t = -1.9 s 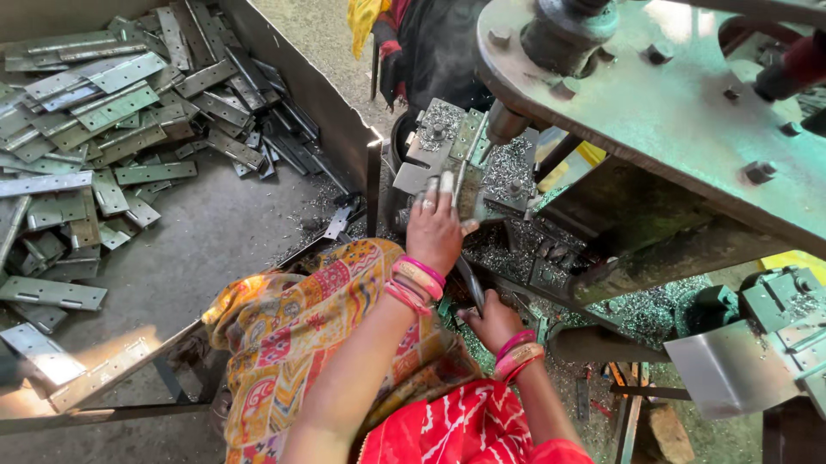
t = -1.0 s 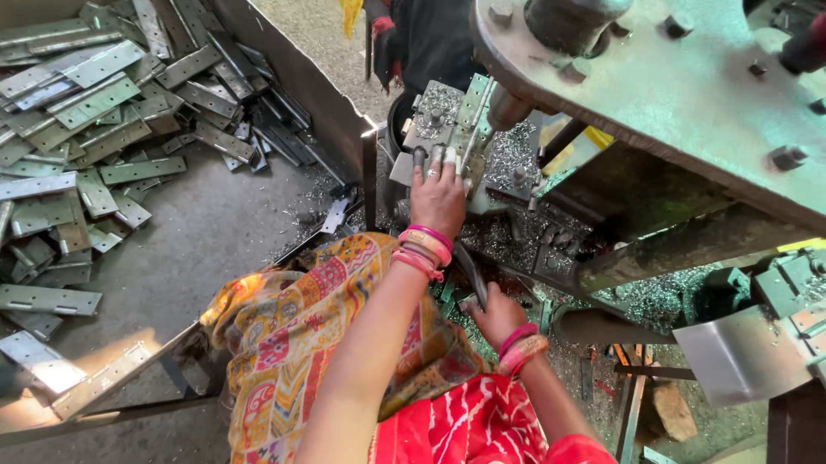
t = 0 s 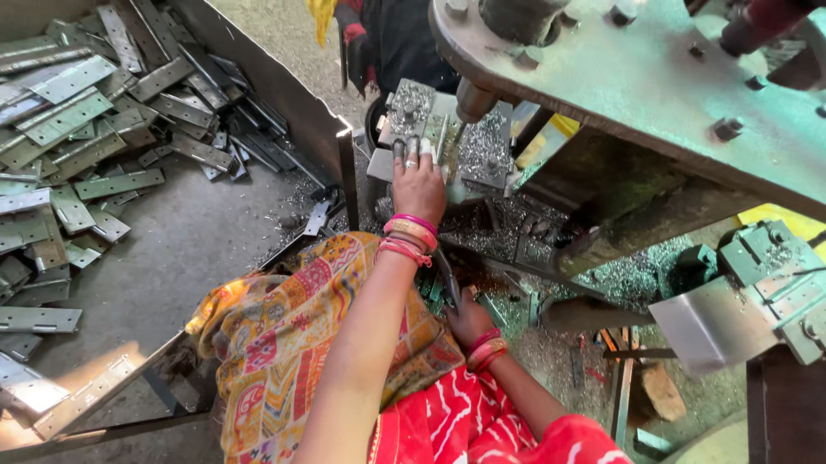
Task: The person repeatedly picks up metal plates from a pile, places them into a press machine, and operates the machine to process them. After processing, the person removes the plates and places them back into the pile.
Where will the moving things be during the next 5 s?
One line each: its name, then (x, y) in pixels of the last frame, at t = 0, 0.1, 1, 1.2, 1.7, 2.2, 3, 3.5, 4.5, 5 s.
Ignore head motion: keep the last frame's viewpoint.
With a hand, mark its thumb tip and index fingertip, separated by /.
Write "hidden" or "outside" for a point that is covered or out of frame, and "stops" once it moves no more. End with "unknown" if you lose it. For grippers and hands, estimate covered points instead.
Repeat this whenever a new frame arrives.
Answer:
brassy steel hinge plate: (441, 139) (442, 139) (447, 128) (451, 129) (445, 119) (447, 181) (418, 159) (445, 161) (449, 135) (449, 122)
bent metal machine lever: (450, 284) (457, 273) (453, 284) (450, 289) (446, 291) (459, 264) (459, 266) (448, 289) (453, 292) (459, 285)
left hand: (438, 173)/(433, 170) (440, 171)/(433, 168) (444, 166)/(440, 159) (441, 172)/(437, 168) (437, 156)/(437, 153) (440, 214)/(439, 201) (432, 190)/(414, 169) (434, 189)/(430, 173) (445, 175)/(439, 171) (445, 169)/(438, 166)
right hand: (444, 303)/(464, 296) (449, 297)/(470, 292) (447, 306)/(463, 297) (441, 312)/(457, 303) (438, 310)/(454, 299) (462, 273)/(485, 255) (456, 286)/(472, 269) (439, 308)/(453, 301) (446, 311)/(463, 304) (452, 311)/(468, 298)

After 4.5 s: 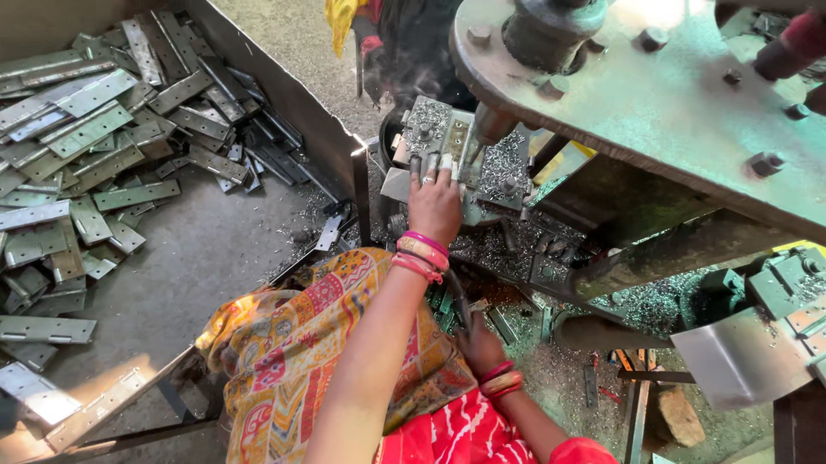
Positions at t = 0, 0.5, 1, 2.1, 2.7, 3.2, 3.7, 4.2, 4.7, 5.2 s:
brassy steel hinge plate: (462, 147) (463, 133) stops
bent metal machine lever: (462, 304) (468, 297) (471, 285) hidden hidden (505, 281) (494, 279) (490, 283) stops
left hand: (458, 188)/(451, 183) (457, 182)/(450, 178) (456, 174)/(451, 173) (103, 258)/(57, 249) (60, 224)/(40, 225) (153, 288)/(119, 280) (199, 291)/(170, 288) (189, 292)/(168, 281) (195, 305)/(168, 294) (168, 289)/(146, 287)

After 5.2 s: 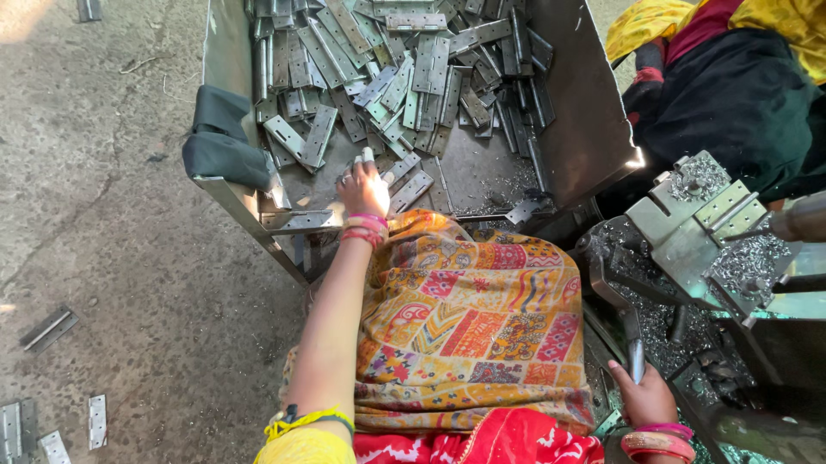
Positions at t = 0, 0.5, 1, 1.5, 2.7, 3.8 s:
silver steel hinge plate: (374, 180) (360, 180) (504, 197) (693, 274) (694, 246) (690, 252)
bent metal machine lever: (635, 353) (628, 353) (620, 351) (617, 352) (581, 350) (563, 350)
left hand: (383, 175)/(372, 164) (370, 189)/(363, 179) (479, 206)/(489, 198) (676, 307)/(686, 298) (661, 275)/(656, 264) (664, 277)/(654, 267)
right hand: (611, 363)/(626, 384) (604, 360)/(617, 372) (597, 364)/(619, 378) (594, 364)/(614, 381) (564, 364)/(585, 370) (550, 362)/(565, 369)

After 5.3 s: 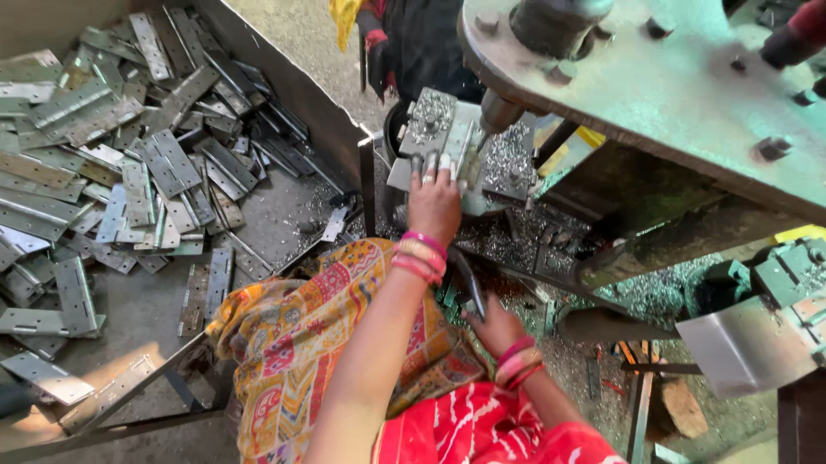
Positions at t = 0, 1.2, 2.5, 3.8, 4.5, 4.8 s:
silver steel hinge plate: (465, 152) (460, 138) (461, 180) (465, 141) (466, 128) (469, 115)
left hand: (454, 187)/(450, 178) (450, 179)/(447, 176) (452, 206)/(448, 190) (458, 183)/(453, 175) (462, 169)/(458, 170) (440, 195)/(437, 183)

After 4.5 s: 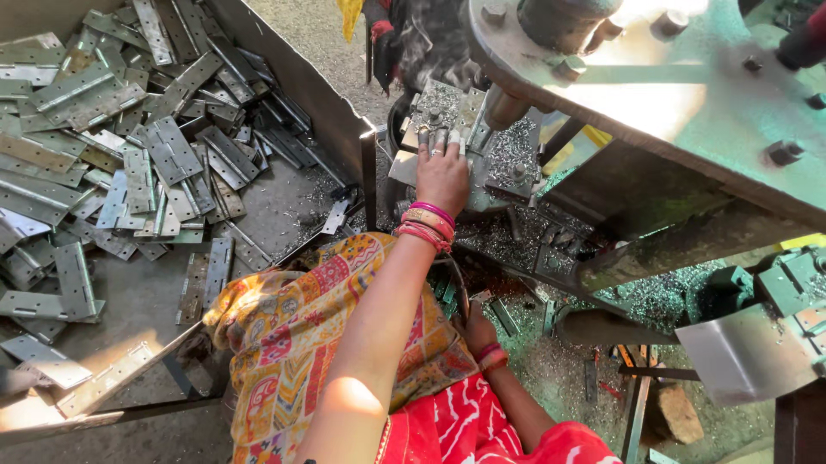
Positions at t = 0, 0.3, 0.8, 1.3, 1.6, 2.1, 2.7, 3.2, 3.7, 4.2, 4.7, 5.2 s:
blue-grey steel hinge plate: (218, 269) (208, 267) (193, 263) (188, 244) (205, 265) (451, 171) (460, 169) (463, 146) (468, 144) (469, 139) (472, 123) (463, 199)
bent metal machine lever: (462, 294) (480, 278) (482, 276) (477, 278) (482, 277) (472, 280) (463, 283) (472, 275) (474, 285) (463, 295) (459, 297) (467, 271)
left hand: (463, 167)/(459, 167) (440, 192)/(438, 180) (211, 261)/(203, 250) (223, 264)/(204, 241) (214, 245)/(211, 254) (449, 200)/(445, 180) (457, 203)/(448, 191) (454, 182)/(451, 177) (456, 187)/(453, 182) (456, 178)/(454, 175) (460, 162)/(458, 165) (450, 228)/(451, 211)
right hand: (450, 313)/(467, 306) (464, 306)/(485, 303) (469, 299)/(493, 296) (465, 299)/(487, 301) (469, 296)/(490, 296) (461, 302)/(484, 299) (457, 310)/(475, 295) (464, 309)/(485, 302) (469, 312)/(487, 307) (456, 315)/(474, 308) (447, 317)/(462, 307) (473, 288)/(497, 270)

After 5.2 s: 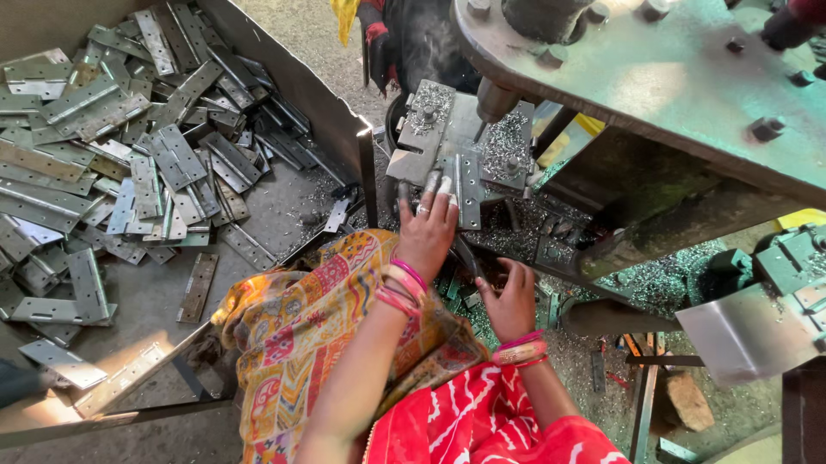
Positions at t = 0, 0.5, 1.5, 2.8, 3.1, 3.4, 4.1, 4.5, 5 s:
blue-grey steel hinge plate: (462, 191) (422, 167) (465, 160) (469, 122) (492, 110) (466, 111) stops
brownish steel hinge plate: (197, 287) (197, 287) (197, 287) (197, 287) (197, 287) (197, 287) (187, 283) (224, 230) (455, 166)
bent metal machine lever: (472, 264) (473, 266) (470, 291) (478, 280) (479, 282) (490, 272) (487, 271) (484, 264) (480, 272)
left hand: (452, 222)/(452, 205) (464, 178)/(463, 160) (456, 195)/(447, 188) (459, 167)/(456, 168) (474, 165)/(472, 170) (338, 207)/(325, 204) (178, 291)/(174, 291) (213, 253)/(202, 233) (457, 190)/(442, 177)
right hand: (479, 281)/(502, 262) (479, 283)/(493, 268) (464, 310)/(482, 298) (471, 304)/(491, 301) (459, 313)/(478, 309) (481, 296)/(504, 293) (476, 292)/(497, 286) (472, 287)/(493, 276) (467, 294)/(492, 285)

